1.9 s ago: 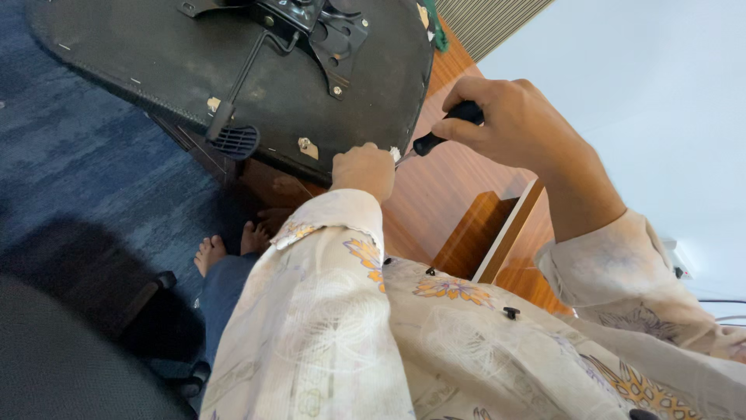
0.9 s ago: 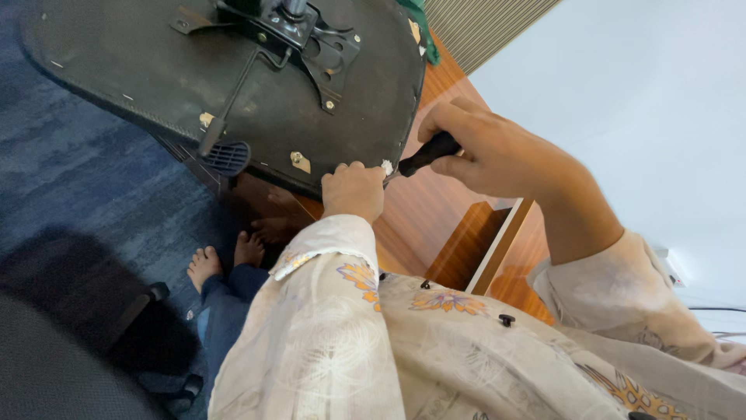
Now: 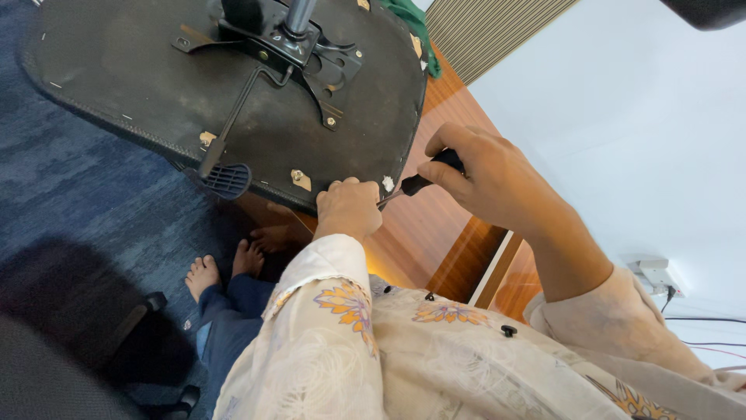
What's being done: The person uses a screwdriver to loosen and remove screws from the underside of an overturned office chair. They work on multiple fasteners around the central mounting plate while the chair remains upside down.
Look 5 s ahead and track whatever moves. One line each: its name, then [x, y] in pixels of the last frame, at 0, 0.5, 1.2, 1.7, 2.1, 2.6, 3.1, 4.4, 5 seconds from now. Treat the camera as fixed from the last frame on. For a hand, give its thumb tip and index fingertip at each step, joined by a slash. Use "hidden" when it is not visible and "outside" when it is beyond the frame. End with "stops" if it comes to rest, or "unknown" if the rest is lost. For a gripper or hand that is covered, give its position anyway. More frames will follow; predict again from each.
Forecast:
right hand: [429, 170]/[437, 155] [433, 170]/[439, 151] [437, 186]/[427, 163] [434, 170]/[437, 159] [434, 171]/[435, 156] [444, 178]/[440, 151] [442, 182]/[431, 155] [441, 183]/[436, 168] [435, 168]/[440, 157]

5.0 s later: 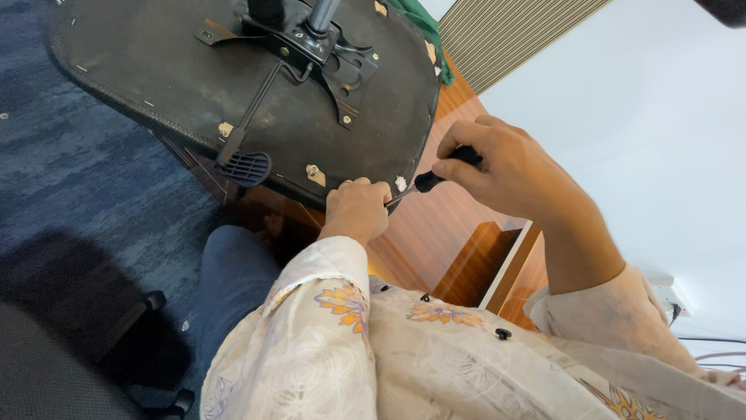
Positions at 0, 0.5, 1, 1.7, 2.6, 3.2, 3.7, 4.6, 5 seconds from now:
black-handled screwdriver: [432, 177] [437, 176] [436, 175] [440, 176] [446, 177] [448, 181] [443, 174] [436, 176] [437, 178]
left hand: [381, 210]/[385, 205] [378, 210]/[386, 205] [381, 213]/[383, 201] [309, 276]/[308, 274] [332, 289]/[316, 293] [321, 265]/[307, 258] [396, 212]/[391, 195] [388, 205]/[390, 203] [393, 203]/[391, 202]
right hand: [443, 168]/[449, 157] [452, 170]/[449, 162] [445, 164]/[453, 151] [459, 182]/[450, 151] [460, 170]/[465, 157] [466, 173]/[470, 161] [461, 159]/[467, 150] [453, 179]/[450, 160] [457, 187]/[448, 163]

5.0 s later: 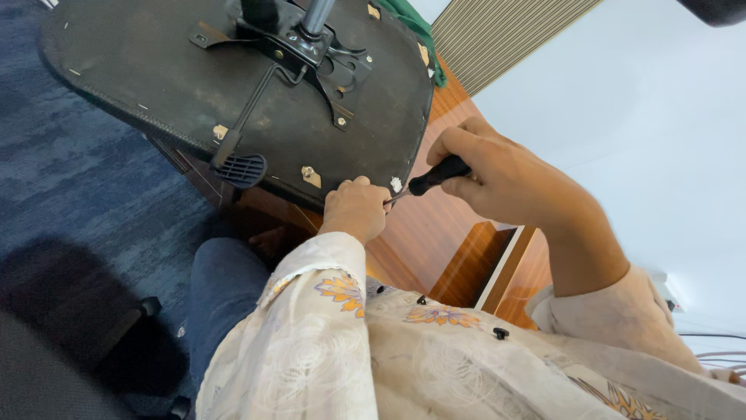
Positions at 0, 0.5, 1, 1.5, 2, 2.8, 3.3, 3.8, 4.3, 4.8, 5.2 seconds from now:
left hand: [386, 205]/[384, 204] [384, 207]/[383, 205] [381, 207]/[383, 206] [373, 206]/[377, 197] [375, 205]/[379, 197] [376, 205]/[380, 196] [382, 204]/[381, 200] [382, 205]/[382, 201] [383, 205]/[382, 202] [418, 196]/[404, 175] [431, 190]/[422, 171]
right hand: [449, 189]/[439, 165] [448, 183]/[441, 155] [445, 182]/[439, 157] [444, 184]/[439, 158] [436, 171]/[436, 145] [435, 171]/[427, 152] [444, 166]/[438, 142] [446, 170]/[446, 140] [443, 165]/[446, 142] [432, 158]/[441, 141] [442, 165]/[440, 146]

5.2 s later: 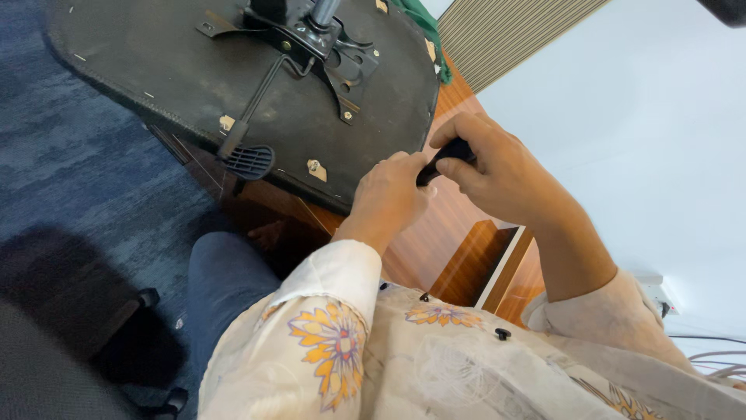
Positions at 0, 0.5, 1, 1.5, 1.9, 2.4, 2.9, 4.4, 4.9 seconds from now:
left hand: [433, 189]/[424, 170] [436, 186]/[433, 163] [440, 185]/[435, 169] [439, 183]/[433, 172] [433, 176]/[430, 167] [429, 176]/[425, 167] [416, 186]/[406, 180] [382, 211]/[387, 204] [381, 210]/[388, 205]
right hand: [445, 164]/[443, 145] [444, 165]/[447, 147] [449, 174]/[445, 155] [446, 170]/[445, 144] [437, 154]/[448, 141] [435, 154]/[446, 137] [426, 158]/[435, 137] [423, 164]/[426, 147] [428, 171]/[449, 155]

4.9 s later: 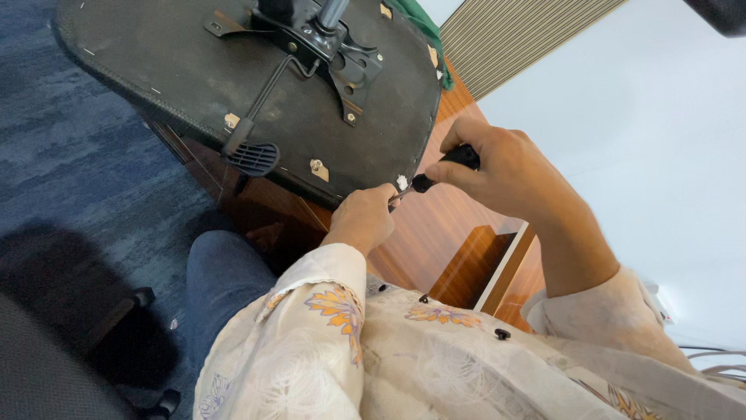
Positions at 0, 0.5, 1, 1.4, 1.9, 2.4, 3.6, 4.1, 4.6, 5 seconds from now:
black-handled screwdriver: [428, 178] [428, 180] [443, 170] [442, 173] [438, 169] [436, 163] [434, 162] [435, 162] [435, 162] [429, 169]
left hand: [385, 211]/[392, 206] [390, 206]/[394, 199] [449, 183]/[443, 157] [449, 185]/[439, 159] [453, 179]/[442, 160] [442, 172]/[435, 152] [440, 175]/[435, 159] [442, 174]/[431, 148] [404, 185]/[400, 177] [378, 203]/[384, 196]
right hand: [433, 172]/[453, 157] [436, 182]/[444, 162] [446, 162]/[454, 143] [451, 163]/[453, 150] [438, 154]/[450, 143] [442, 160]/[447, 140] [446, 169]/[437, 145] [446, 166]/[444, 147] [443, 155]/[444, 130] [441, 161]/[438, 132]

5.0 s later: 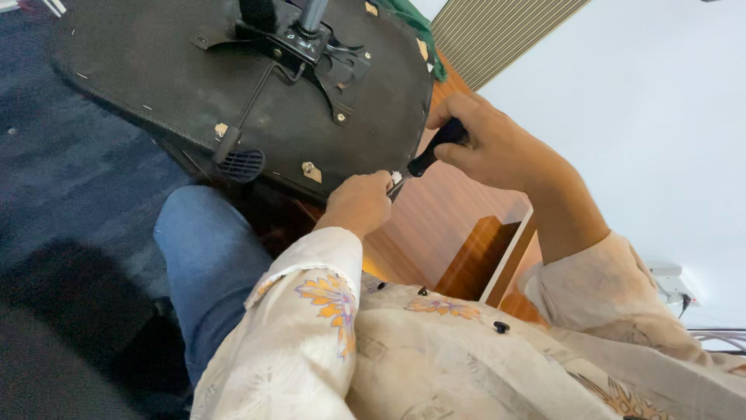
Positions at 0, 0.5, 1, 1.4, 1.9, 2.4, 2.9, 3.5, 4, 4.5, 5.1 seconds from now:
right hand: [437, 152]/[433, 123] [437, 151]/[434, 124] [446, 158]/[446, 133] [438, 153]/[450, 144] [441, 149]/[447, 134] [437, 144]/[447, 132] [448, 149]/[454, 131] [452, 145]/[463, 130] [451, 147]/[466, 135] [442, 149]/[449, 130] [434, 144]/[446, 129]

